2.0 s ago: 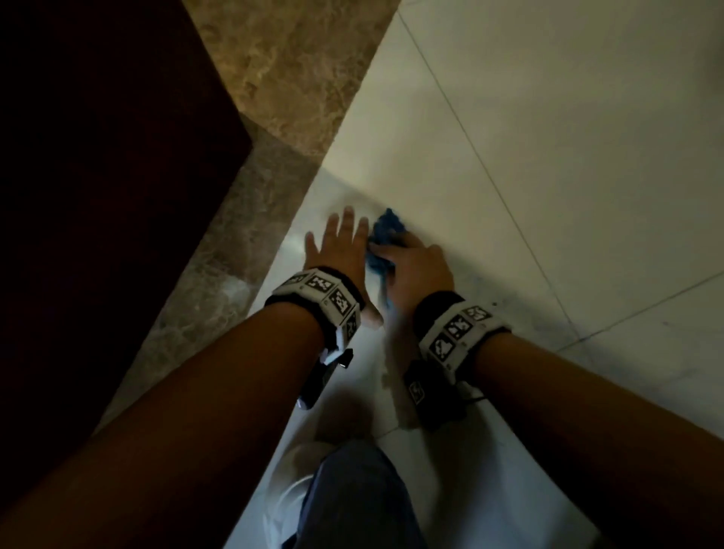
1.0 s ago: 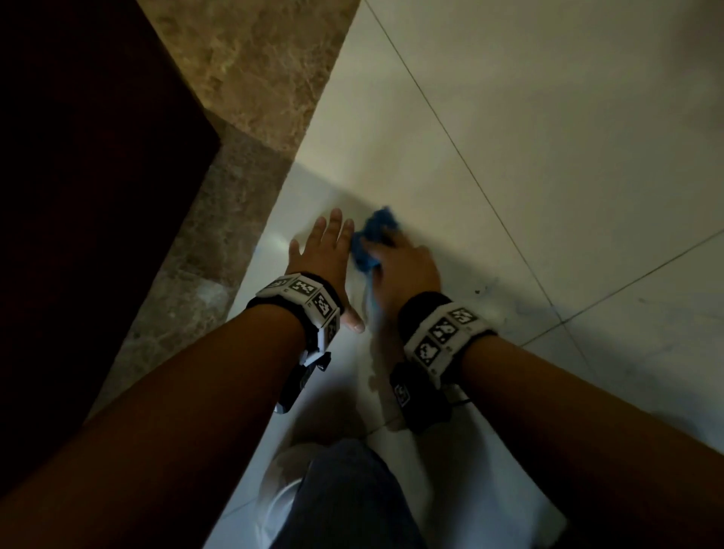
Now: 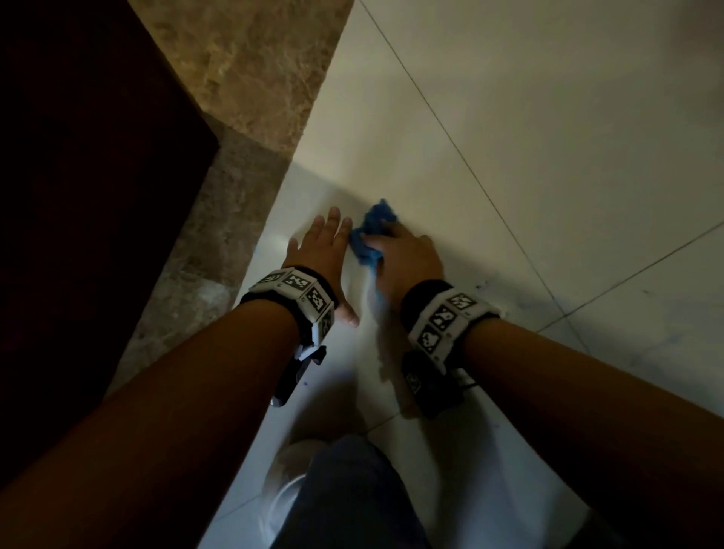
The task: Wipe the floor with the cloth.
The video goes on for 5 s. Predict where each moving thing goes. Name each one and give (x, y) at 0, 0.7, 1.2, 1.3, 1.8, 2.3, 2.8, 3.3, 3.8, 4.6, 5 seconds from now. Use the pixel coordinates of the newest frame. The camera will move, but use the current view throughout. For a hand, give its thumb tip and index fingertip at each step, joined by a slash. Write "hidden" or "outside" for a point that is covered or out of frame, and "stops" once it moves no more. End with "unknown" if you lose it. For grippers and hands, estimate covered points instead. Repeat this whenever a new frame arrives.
blue cloth: (372, 232) (415, 235) (432, 232) (482, 244) (463, 244) (490, 250) (491, 248) (522, 253) (526, 241) (541, 241) (504, 248)
left hand: (356, 321)/(345, 215) (356, 319)/(347, 215) (393, 313)/(386, 208) (392, 316)/(385, 210) (392, 315)/(388, 207) (392, 315)/(387, 207) (391, 315)/(387, 206) (390, 315)/(387, 204) (390, 316)/(388, 204) (413, 304)/(411, 196) (432, 327)/(442, 227)
right hand: (373, 258)/(360, 234) (419, 257)/(411, 234) (437, 254)/(428, 230) (481, 270)/(471, 244) (464, 269)/(455, 239) (490, 270)/(482, 244) (493, 278)/(480, 245) (522, 270)/(514, 243) (523, 260)/(520, 233) (534, 251)/(522, 226) (502, 262)/(496, 238)

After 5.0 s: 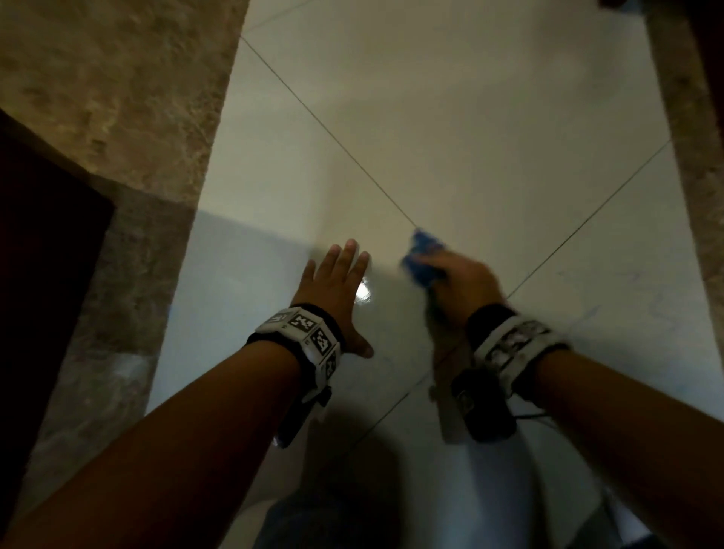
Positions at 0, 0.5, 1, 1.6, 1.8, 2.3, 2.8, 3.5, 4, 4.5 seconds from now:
blue cloth: (423, 258) (472, 246) (478, 248) (411, 250) (414, 279) (412, 286) (428, 295) (440, 283) (428, 258) (421, 258)
left hand: (371, 350)/(362, 248) (370, 351)/(364, 247) (370, 350)/(365, 246) (371, 350)/(358, 244) (371, 350)/(354, 244) (370, 350)/(355, 244) (370, 350)/(354, 244) (371, 350)/(355, 242) (442, 275)/(424, 247) (403, 256)/(395, 248)
right hand: (424, 272)/(415, 250) (470, 263)/(462, 234) (477, 266)/(467, 239) (411, 269)/(396, 250) (422, 298)/(408, 281) (419, 303)/(406, 284) (433, 312)/(425, 275) (455, 316)/(448, 277) (445, 284)/(446, 270) (469, 262)/(469, 251)

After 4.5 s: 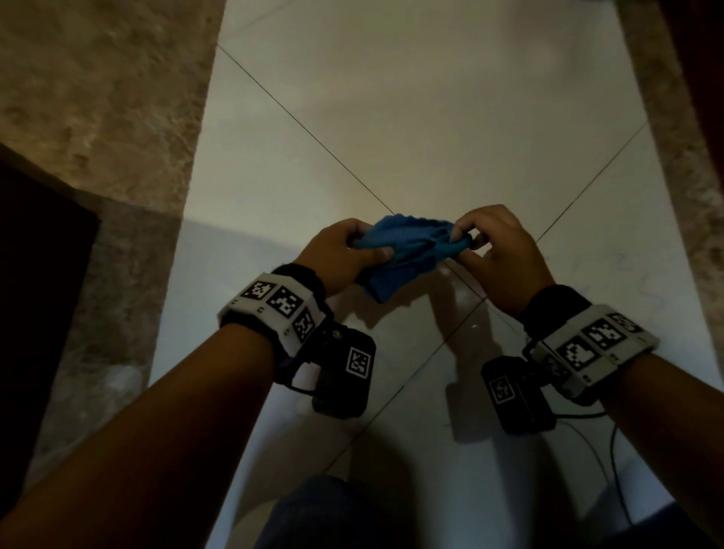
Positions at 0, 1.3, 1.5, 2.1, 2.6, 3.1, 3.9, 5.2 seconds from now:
blue cloth: (407, 250) (424, 246) (418, 253) (406, 254) (398, 265) (413, 279) (434, 278) (416, 290)
left hand: (389, 250)/(381, 243) (402, 268)/(397, 247) (381, 252)/(380, 249) (382, 255)/(387, 255) (388, 263)/(385, 244) (387, 303)/(368, 237) (377, 343)/(368, 247) (377, 344)/(369, 246)
right hand: (455, 252)/(453, 240) (431, 229)/(413, 206) (443, 229)/(440, 191) (428, 232)/(419, 225) (408, 253)/(400, 238) (430, 262)/(433, 240) (441, 290)/(430, 274) (418, 310)/(408, 298)

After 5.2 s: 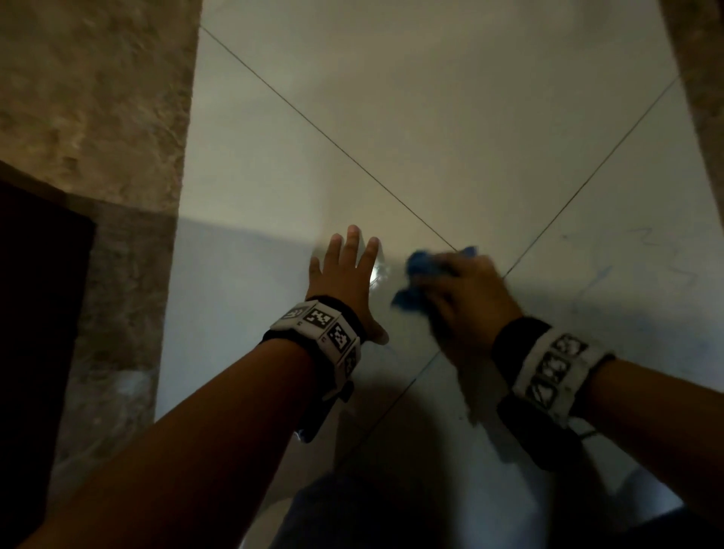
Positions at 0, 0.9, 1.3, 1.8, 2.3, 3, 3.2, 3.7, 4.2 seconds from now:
blue cloth: (424, 280) (474, 274) (473, 287) (489, 287) (558, 244) (539, 252) (539, 250) (582, 240) (569, 246)
left hand: (386, 337)/(373, 235) (411, 342)/(421, 241) (410, 342)/(421, 240) (409, 343)/(420, 241) (414, 345)/(416, 246) (486, 309)/(497, 212) (482, 312)/(502, 214) stops
right hand: (427, 301)/(416, 289) (471, 282)/(464, 275) (476, 291)/(467, 276) (498, 282)/(485, 268) (574, 246)/(559, 226) (540, 258)/(535, 237) (556, 242)/(539, 228) (591, 244)/(582, 222) (570, 250)/(561, 237)

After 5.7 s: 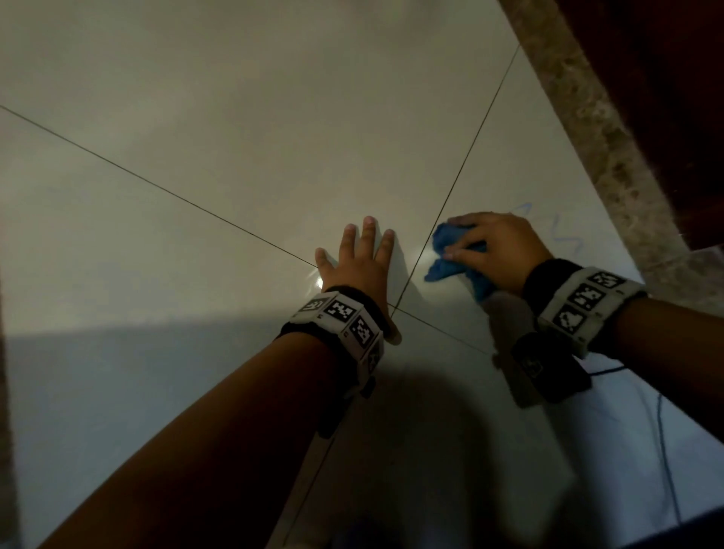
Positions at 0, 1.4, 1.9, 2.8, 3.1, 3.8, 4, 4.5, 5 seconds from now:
blue cloth: (457, 256) (472, 234) (515, 215) (544, 214) (484, 253) (556, 234) (560, 235) (511, 251) (554, 257)
left hand: (393, 337)/(386, 228) (398, 339)/(391, 223) (409, 335)/(398, 219) (424, 323)/(433, 210) stops
right hand: (448, 253)/(447, 249) (489, 234)/(471, 222) (515, 221)/(509, 202) (545, 211)/(537, 197) (498, 258)/(481, 244) (554, 240)/(542, 225) (562, 240)/(550, 221) (504, 250)/(504, 237) (548, 254)/(546, 242)

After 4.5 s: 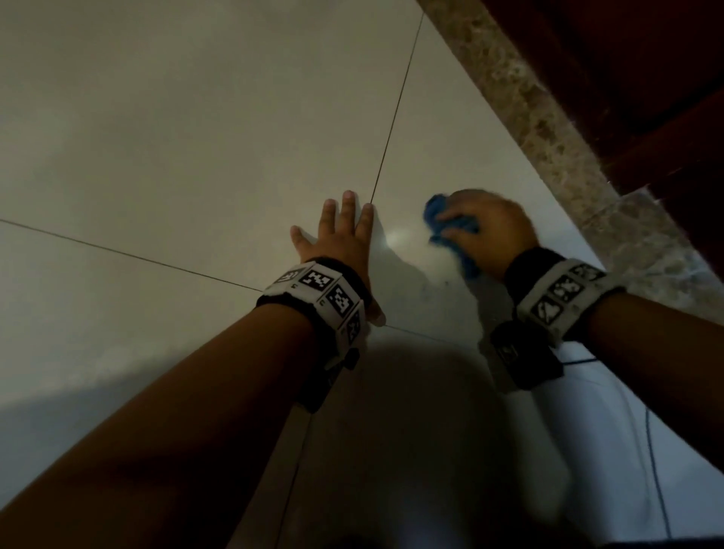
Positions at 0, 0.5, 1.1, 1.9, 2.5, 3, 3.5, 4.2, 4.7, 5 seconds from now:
blue cloth: (449, 230) (493, 227) (512, 211) (414, 288) (471, 206) (174, 303) (107, 392) outside (94, 544) outside
left hand: (378, 322)/(363, 203) (379, 322)/(363, 205) (379, 324)/(364, 206) (384, 323)/(364, 205) (387, 317)/(361, 212) (202, 413)/(96, 349) outside outside outside outside
right hand: (442, 231)/(441, 217) (486, 226)/(483, 214) (509, 209)/(501, 194) (424, 301)/(408, 294) (473, 211)/(461, 196) (180, 300)/(161, 297) (120, 412)/(118, 394) outside (91, 543)/(55, 544) outside

